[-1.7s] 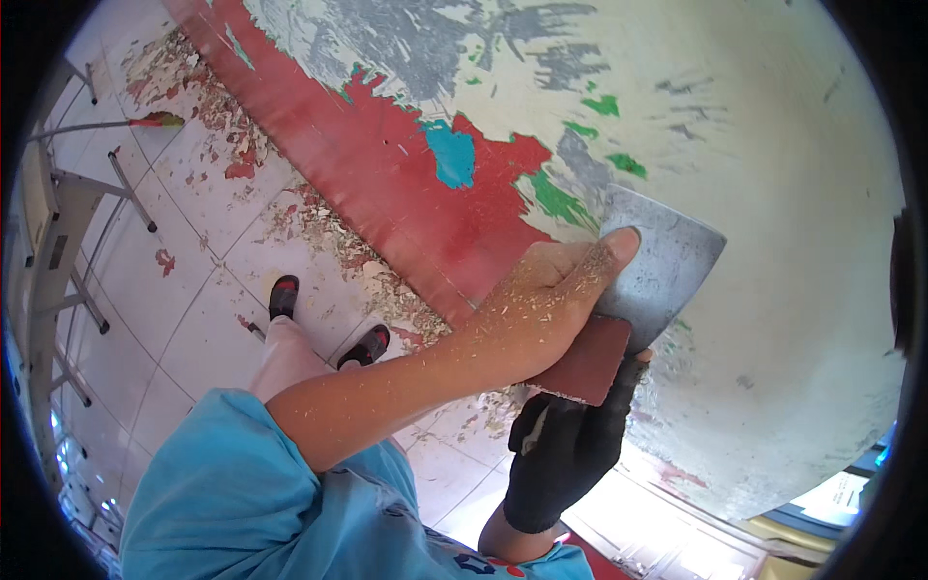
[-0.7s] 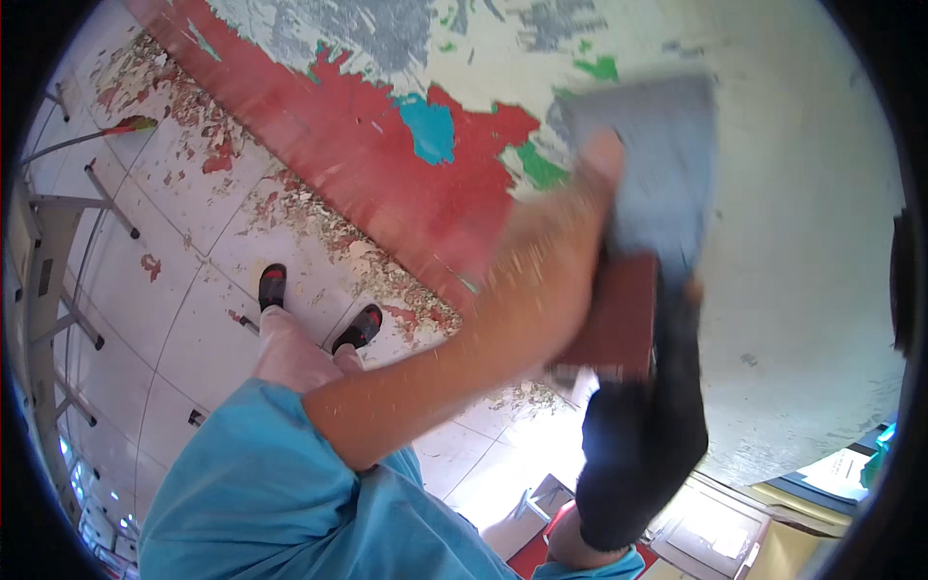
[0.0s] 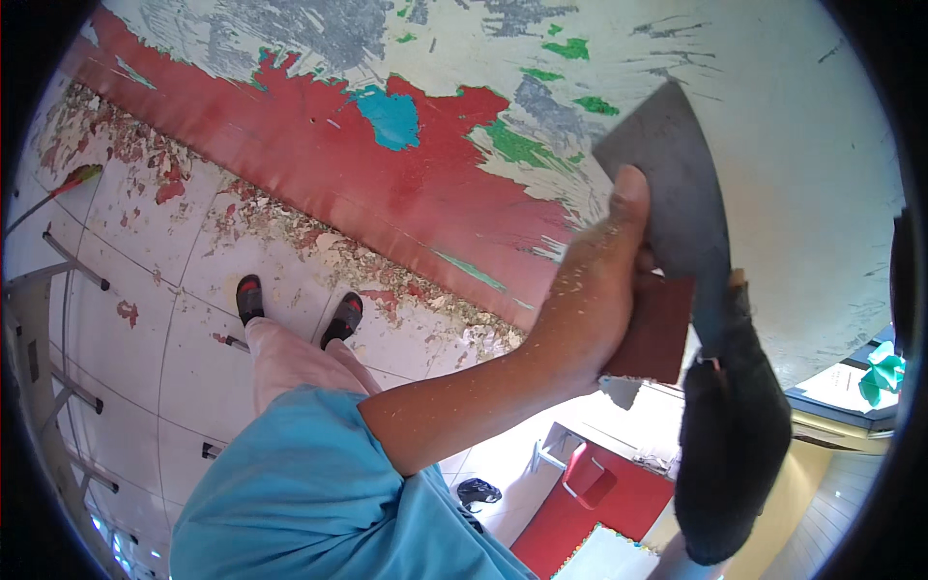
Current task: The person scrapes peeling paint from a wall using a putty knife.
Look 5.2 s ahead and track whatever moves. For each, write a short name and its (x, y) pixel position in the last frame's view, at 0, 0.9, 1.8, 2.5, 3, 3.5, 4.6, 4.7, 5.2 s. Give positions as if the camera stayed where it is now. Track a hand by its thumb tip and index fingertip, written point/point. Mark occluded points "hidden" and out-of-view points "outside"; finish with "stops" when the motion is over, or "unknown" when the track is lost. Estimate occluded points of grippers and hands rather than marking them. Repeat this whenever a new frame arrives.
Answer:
metal putty knife: (690, 232) (632, 190) (490, 200) (444, 205) (562, 244) (608, 237) (601, 222) (582, 216) (581, 200)
red-brown sandpaper piece: (652, 333) (614, 306) (453, 249) (413, 254) (523, 309) (575, 312) (553, 305) (532, 291) (541, 273)
left hand: (632, 186)/(666, 255) (570, 160)/(645, 217) (502, 144)/(471, 164) (444, 161)/(418, 181) (549, 172)/(536, 222) (552, 167)/(594, 230) (540, 141)/(586, 208) (541, 131)/(576, 194) (555, 126)/(583, 183)
right hand: (714, 437)/(745, 379) (714, 418)/(742, 345) (427, 272)/(445, 230) (399, 269)/(394, 241) (534, 372)/(540, 314) (621, 363)/(612, 304) (591, 351)/(600, 300) (563, 346)/(571, 302) (570, 323)/(568, 281)

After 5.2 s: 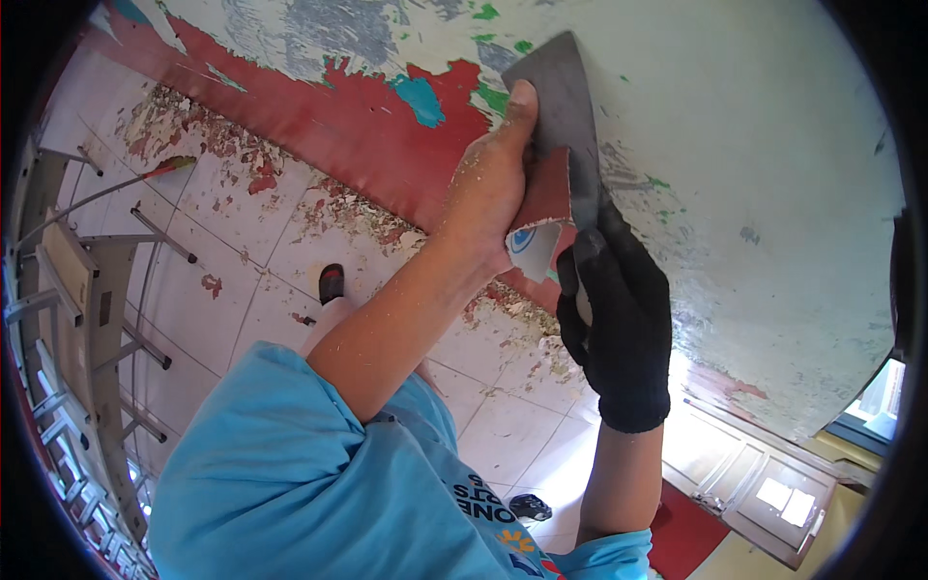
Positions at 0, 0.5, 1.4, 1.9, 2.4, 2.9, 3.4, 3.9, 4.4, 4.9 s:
metal putty knife: (573, 145) (583, 144) (581, 148) (598, 164) (541, 155) (514, 134) (499, 143) (512, 143) (512, 142) (527, 152)
red-brown sandpaper piece: (542, 210) (555, 211) (548, 212) (561, 225) (491, 194) (465, 167) (454, 170) (467, 180) (469, 176) (484, 199)
left hand: (531, 83)/(575, 133) (535, 94)/(576, 143) (529, 91)/(563, 153) (545, 101)/(572, 175) (514, 97)/(510, 143) (496, 82)/(476, 115) (495, 90)/(471, 118) (500, 88)/(470, 124) (501, 94)/(482, 136) (492, 89)/(521, 148)
right hand: (578, 265)/(578, 227) (570, 283)/(581, 247) (598, 255)/(579, 234) (612, 256)/(590, 246) (497, 225)/(481, 214) (461, 185)/(437, 186) (444, 188)/(421, 187) (453, 186)/(432, 182) (458, 195)/(445, 194) (508, 263)/(518, 226)

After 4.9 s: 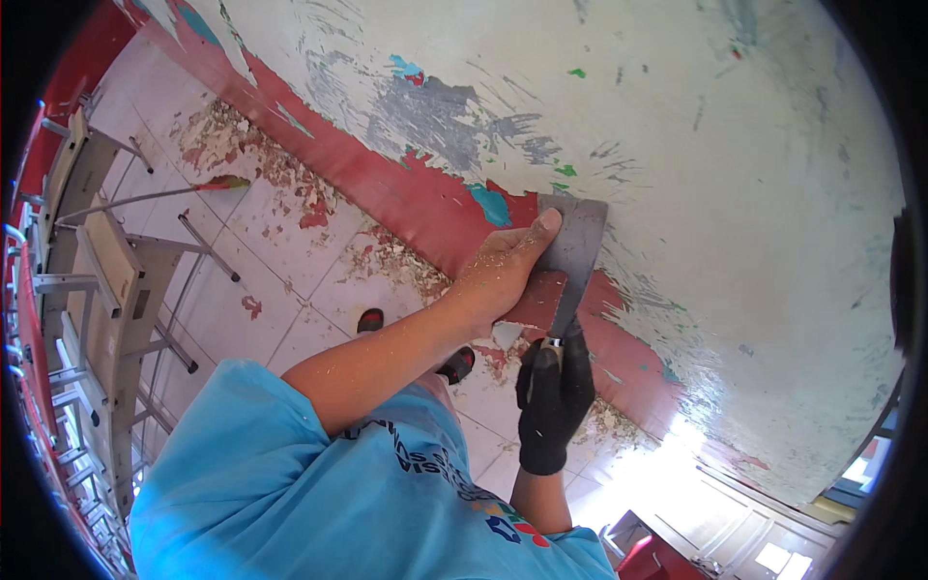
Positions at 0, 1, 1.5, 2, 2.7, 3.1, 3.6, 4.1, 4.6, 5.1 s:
metal putty knife: (574, 264) (620, 275) (624, 279) (601, 232) (629, 268) (635, 278) (610, 273) (584, 244) (602, 210) (599, 156)
red-brown sandpaper piece: (535, 303) (590, 332) (582, 335) (569, 298) (577, 321) (586, 332) (556, 316) (524, 277) (533, 275) (540, 228)
left hand: (553, 212)/(569, 258) (564, 212)/(612, 260) (572, 214)/(607, 278) (551, 188)/(599, 250) (585, 204)/(611, 280) (578, 207)/(610, 281) (563, 203)/(574, 274) (561, 176)/(543, 249) (571, 157)/(583, 231) (551, 104)/(571, 200)
right hand: (547, 355)/(558, 322) (623, 357)/(633, 313) (621, 369)/(627, 334) (625, 347)/(635, 298) (635, 385)/(649, 331) (630, 382)/(647, 329) (600, 361)/(616, 319) (565, 327)/(573, 300) (600, 317)/(608, 278) (605, 302)/(609, 265)

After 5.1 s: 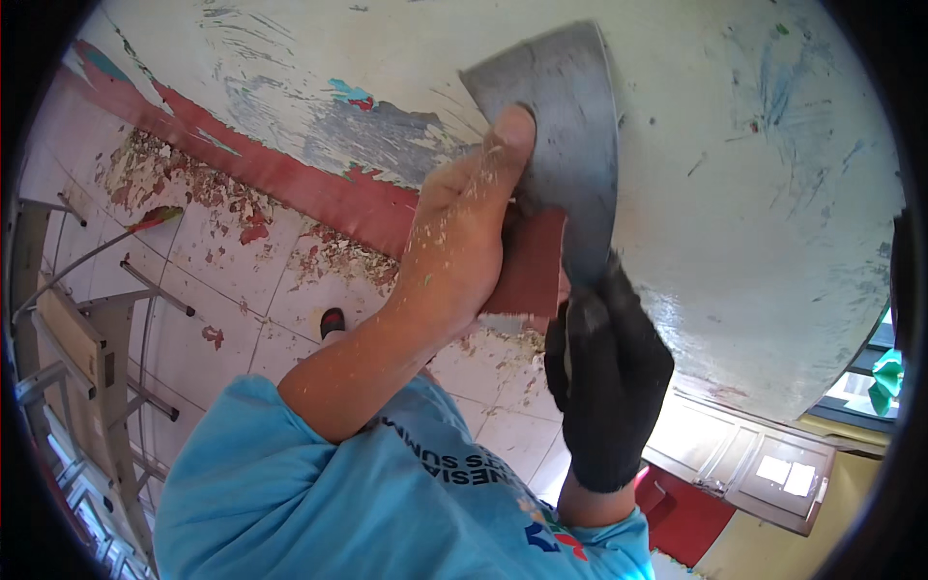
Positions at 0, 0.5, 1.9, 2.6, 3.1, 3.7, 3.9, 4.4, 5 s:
metal putty knife: (577, 181) (616, 267) (605, 173) (674, 163) (460, 132) (375, 338) (353, 329) (448, 352) (731, 303)
red-brown sandpaper piece: (528, 268) (555, 328) (514, 244) (566, 259) (385, 194) (279, 305) (290, 308) (379, 330) (656, 378)
left hand: (533, 139)/(551, 229) (580, 208)/(556, 281) (549, 73)/(560, 172) (587, 7)/(596, 101) (394, 69)/(419, 117) (291, 282)/(297, 306) (327, 297)/(324, 306) (434, 309)/(427, 302) (745, 321)/(698, 303)
right hand: (590, 321)/(587, 278) (604, 357)/(592, 338) (602, 323)/(567, 293) (677, 321)/(647, 270) (493, 256)/(491, 214) (392, 365)/(394, 342) (381, 377)/(378, 351) (471, 403)/(461, 382) (701, 384)/(705, 332)

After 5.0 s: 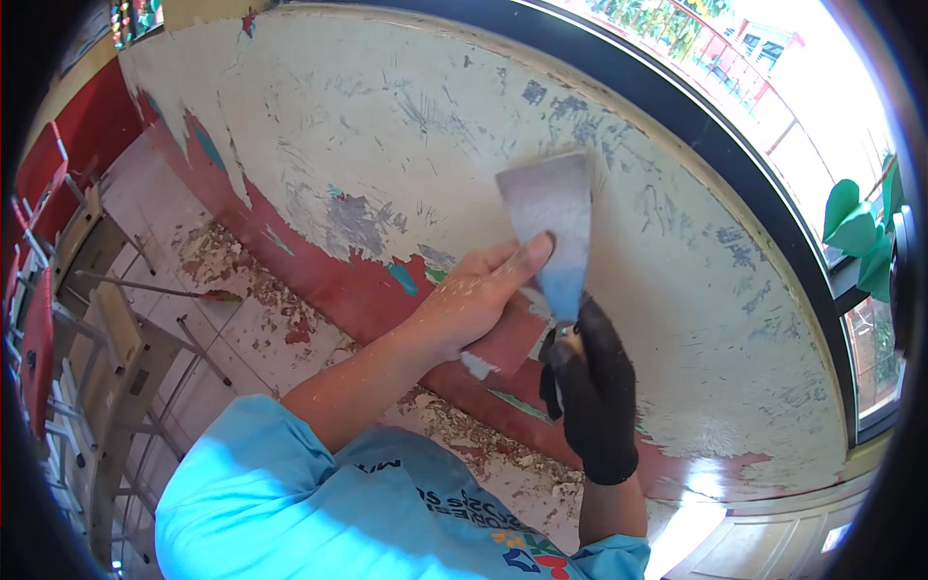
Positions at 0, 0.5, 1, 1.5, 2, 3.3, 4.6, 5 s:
metal putty knife: (561, 261) (575, 253) (573, 230) (568, 221) (495, 234) (456, 166) (428, 426) (512, 454)
red-brown sandpaper piece: (506, 341) (511, 300) (511, 259) (510, 262) (440, 268) (413, 218) (377, 386) (416, 421)
left hand: (550, 253)/(552, 284) (548, 196)/(561, 244) (537, 171)/(519, 239) (522, 164)/(521, 229) (455, 176)/(480, 220) (412, 120)/(446, 172) (414, 382)/(409, 381) (453, 424)/(447, 421)
right hand: (566, 349)/(564, 305) (564, 327)/(565, 302) (557, 322)/(550, 313) (545, 313)/(539, 300) (488, 301)/(488, 294) (460, 244)/(467, 234) (441, 456)/(435, 448) (509, 489)/(497, 487)

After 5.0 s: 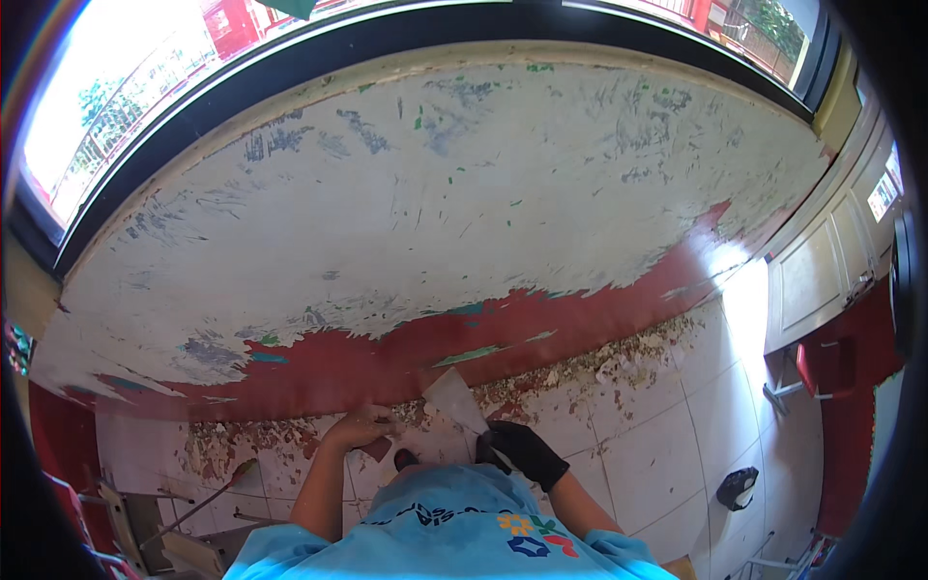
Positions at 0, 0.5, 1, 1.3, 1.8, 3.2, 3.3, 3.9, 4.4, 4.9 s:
metal putty knife: (464, 410) (455, 433) (457, 419) (509, 389) (681, 273) (717, 193) (722, 194) (721, 183) stops
red-brown sandpaper piece: (376, 445) (400, 419) (388, 417) (439, 402) (657, 304) (726, 235) (733, 234) (736, 226) stops
left hand: (401, 425)/(401, 425) (430, 396)/(432, 393) (416, 400)/(417, 396) (470, 373)/(468, 377) (672, 244)/(657, 260) (710, 175)/(705, 197) (715, 175)/(712, 196) (711, 164)/(714, 187) (716, 161)/(717, 189) (715, 160)/(713, 180)
right hand: (485, 440)/(480, 445) (486, 454)/(480, 448) (486, 448)/(482, 443) (540, 426)/(531, 407) (685, 327)/(689, 285) (729, 244)/(731, 204) (734, 243)/(736, 205) (738, 231)/(737, 199) (740, 225)/(743, 189) (739, 223)/(741, 184)

